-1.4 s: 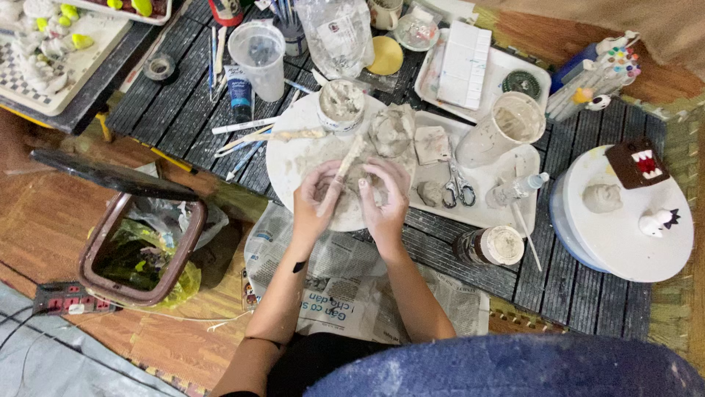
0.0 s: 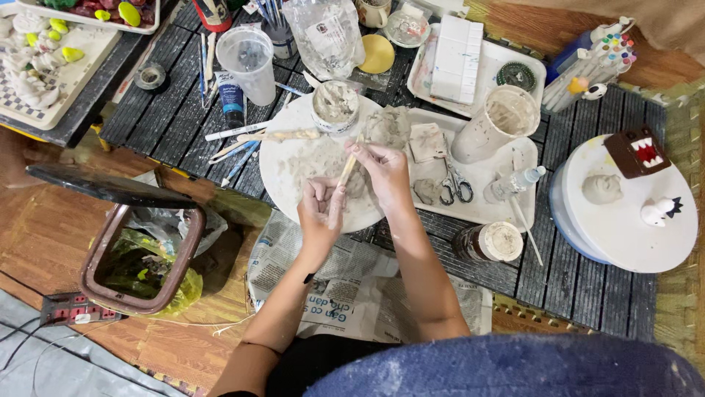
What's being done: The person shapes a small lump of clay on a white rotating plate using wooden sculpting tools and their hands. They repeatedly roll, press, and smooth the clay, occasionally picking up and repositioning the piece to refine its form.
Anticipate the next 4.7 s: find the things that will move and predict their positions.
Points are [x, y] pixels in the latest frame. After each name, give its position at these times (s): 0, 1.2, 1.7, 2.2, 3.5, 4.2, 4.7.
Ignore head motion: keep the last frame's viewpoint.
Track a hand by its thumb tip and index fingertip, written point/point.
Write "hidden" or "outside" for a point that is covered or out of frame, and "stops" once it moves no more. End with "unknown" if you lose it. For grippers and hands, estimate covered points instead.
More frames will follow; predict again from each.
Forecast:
flat wooden sculpting knife: [350, 163] [293, 152] [286, 145] [286, 145] [286, 145] [286, 145] [280, 155]
small lump of grey clay: [356, 183] [347, 169] [347, 179] [357, 183] hidden hidden [338, 165]
left hand: [341, 190]/[326, 197] [290, 160]/[288, 149] [343, 192]/[347, 162] [348, 197]/[346, 183] [286, 192]/[284, 177] [289, 190]/[281, 179] [270, 173]/[265, 162]
right hand: [356, 150]/[350, 147] [349, 185]/[358, 160] [344, 184]/[354, 169] [355, 193]/[364, 174] [307, 198]/[304, 170] [329, 173]/[322, 163] [332, 161]/[331, 152]

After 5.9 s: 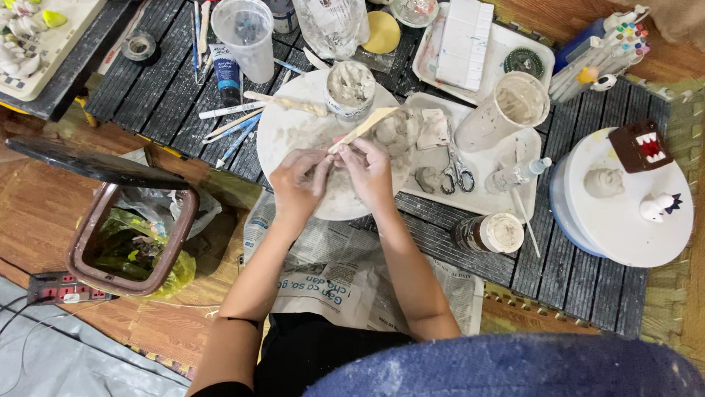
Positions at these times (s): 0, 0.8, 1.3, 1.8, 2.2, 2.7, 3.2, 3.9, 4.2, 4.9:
flat wooden sculpting knife: [359, 131] [362, 137] [367, 139] [370, 142] [377, 144] [387, 146] [390, 149] [388, 143] [387, 145] [362, 136]
left hand: [328, 158]/[324, 154] [333, 162]/[330, 154] [329, 166]/[326, 155] [325, 159]/[325, 146] [334, 159]/[329, 145] [324, 155]/[329, 147] [344, 156]/[339, 152] [331, 153]/[324, 147] [354, 160]/[357, 147] [357, 153]/[355, 137]
right hand: [343, 150]/[337, 139] [347, 155]/[341, 148] [357, 149]/[356, 136] [359, 148]/[358, 139] [365, 148]/[366, 138] [373, 150]/[375, 140] [378, 152]/[378, 144] [380, 155]/[371, 147] [371, 160]/[369, 155] [369, 159]/[375, 137]

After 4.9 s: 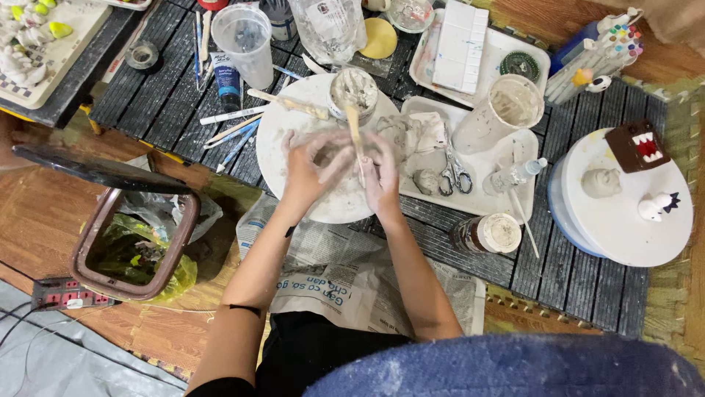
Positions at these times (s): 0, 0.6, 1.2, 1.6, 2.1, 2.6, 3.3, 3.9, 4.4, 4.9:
flat wooden sculpting knife: [357, 139] [344, 145] [338, 151] [333, 147] [347, 135] [344, 143] [347, 142] [338, 145] [328, 148] [328, 149]
left hand: [351, 155]/[349, 140] [341, 145]/[336, 134] [326, 135]/[324, 136] [284, 119]/[301, 128] [356, 158]/[351, 141] [343, 136]/[326, 113] [333, 171]/[321, 139] [334, 171]/[321, 125] [335, 160]/[333, 151] [323, 153]/[326, 149]
right hand: [364, 162]/[371, 140] [351, 167]/[356, 163] [349, 168]/[355, 166] [358, 166]/[358, 164] [363, 166]/[351, 171] [356, 170]/[350, 175] [358, 167]/[355, 174] [349, 172]/[343, 167] [353, 171]/[350, 160] [353, 170]/[351, 163]

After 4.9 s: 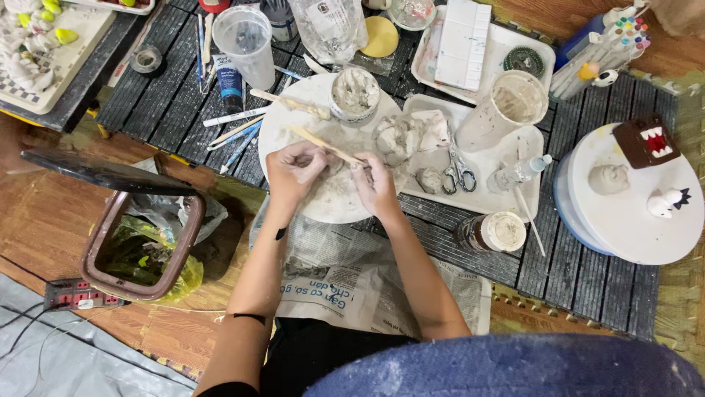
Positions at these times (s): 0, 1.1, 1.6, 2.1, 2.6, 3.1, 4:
flat wooden sculpting knife: [328, 148] [312, 153] [321, 168] [308, 164] [308, 169] [267, 156] [316, 150]
small lump of grey clay: [331, 164] [331, 164] [331, 164] [331, 164] [331, 164] [331, 164] [305, 168]
left hand: [323, 152]/[326, 147] [310, 155]/[308, 145] [325, 176]/[323, 171] [306, 170]/[303, 161] [313, 175]/[310, 168] [269, 160]/[269, 155] [321, 154]/[313, 140]
right hand: [354, 169]/[352, 161] [351, 171]/[348, 155] [354, 171]/[356, 155] [355, 170]/[343, 155] [351, 173]/[350, 165] [362, 162]/[360, 158] [328, 166]/[323, 150]

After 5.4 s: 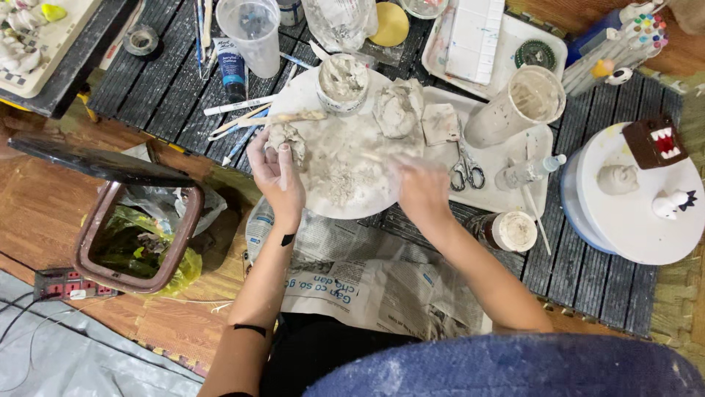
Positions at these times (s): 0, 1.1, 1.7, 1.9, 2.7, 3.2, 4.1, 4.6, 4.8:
flat wooden sculpting knife: [380, 160] [338, 125] [345, 119] [347, 117] [347, 122] [364, 141] [393, 175] [406, 172] [410, 163]
small lump of grey clay: [285, 143] [272, 147] [279, 148] [275, 147] [263, 140] [266, 136] [319, 169] [323, 180] [327, 182]
left hand: [284, 146]/[269, 130] [265, 154]/[258, 135] [272, 154]/[265, 136] [270, 154]/[262, 135] [253, 143]/[252, 126] [258, 140]/[255, 125] [321, 175]/[316, 149] [333, 191]/[322, 161] [337, 194]/[322, 165]
right hand: [395, 173]/[383, 158] [351, 138]/[338, 122] [364, 146]/[349, 139] [362, 124]/[354, 119] [357, 133]/[347, 125] [374, 192]/[357, 183] [396, 178]/[402, 178] [406, 176]/[406, 175] [409, 167]/[409, 167]

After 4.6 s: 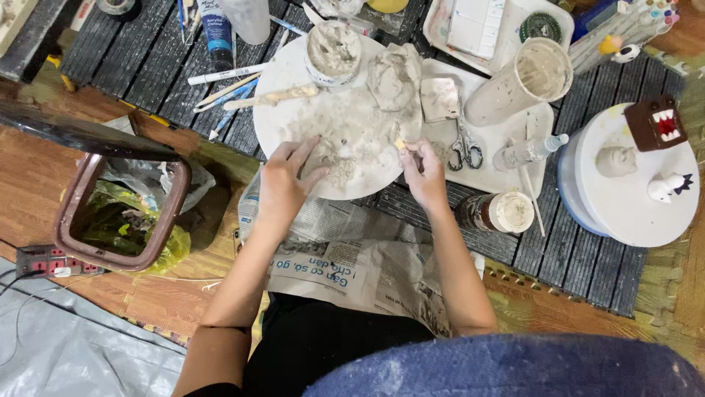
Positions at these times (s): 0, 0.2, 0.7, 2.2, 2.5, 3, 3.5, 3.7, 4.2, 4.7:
flat wooden sculpting knife: [403, 149] [408, 139] [395, 148] [368, 169] [378, 170] [393, 164] [389, 155] [369, 141] [361, 157] hidden
small lump of grey clay: [316, 158] [321, 159] [328, 164] [346, 163] [343, 162] [339, 156] [339, 140] [354, 138] [343, 145] [314, 139]
left hand: [327, 170]/[315, 138] [332, 173]/[315, 142] [344, 194]/[323, 140] [361, 178]/[345, 138] [357, 175]/[344, 139] [352, 171]/[349, 148] [332, 149]/[343, 113] [345, 138]/[352, 109] [351, 136]/[355, 120] [325, 135]/[328, 119]
right hand: [403, 153]/[403, 152] [406, 144]/[406, 144] [403, 159]/[396, 137] [379, 179]/[375, 169] [383, 172]/[382, 167] [396, 169]/[394, 157] [392, 162]/[391, 142] [377, 158]/[379, 149] [366, 172]/[365, 161] [384, 178]/[383, 168]

